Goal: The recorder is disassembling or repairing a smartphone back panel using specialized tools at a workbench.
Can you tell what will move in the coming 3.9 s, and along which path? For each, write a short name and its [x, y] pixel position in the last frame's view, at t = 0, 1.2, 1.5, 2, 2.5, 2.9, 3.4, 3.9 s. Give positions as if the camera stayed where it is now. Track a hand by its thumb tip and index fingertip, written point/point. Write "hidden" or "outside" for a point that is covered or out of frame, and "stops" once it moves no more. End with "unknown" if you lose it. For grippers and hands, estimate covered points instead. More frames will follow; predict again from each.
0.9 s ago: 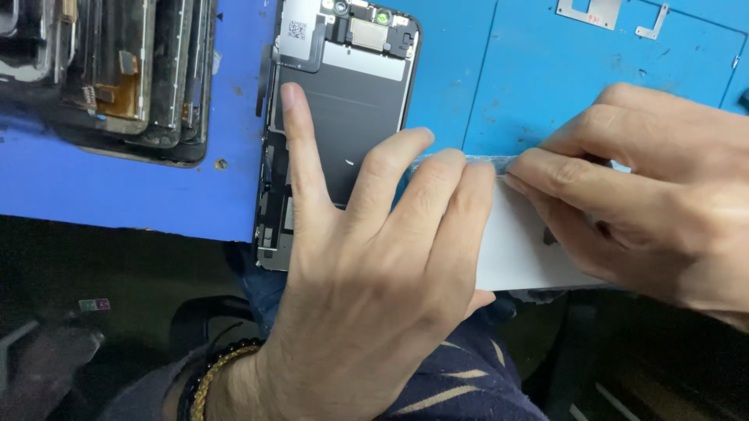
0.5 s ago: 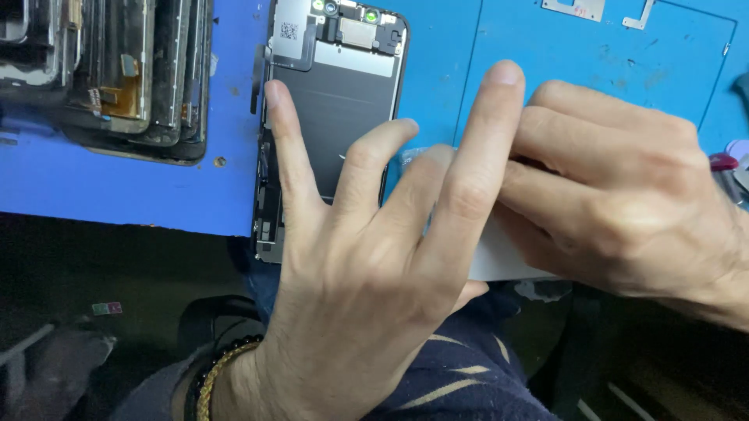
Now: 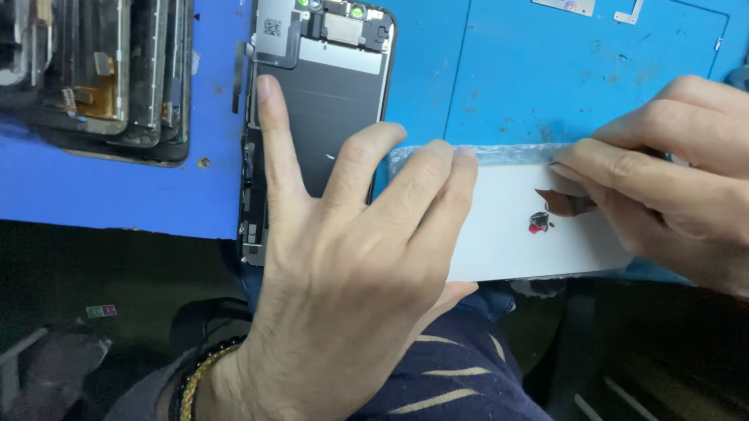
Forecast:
black and blue pry tool: hidden [605, 157] [593, 140] [660, 117] [647, 398] outside outside outside
left hand: [468, 292]/[469, 155] [476, 292]/[469, 164] [485, 295]/[469, 160] [479, 298]/[465, 163] outside outside outside [569, 407]/[652, 306]
right hand: [572, 182]/[561, 164] [539, 172]/[523, 157] [539, 186]/[523, 161] [621, 155]/[597, 108] [641, 363]/[647, 345] outside outside outside

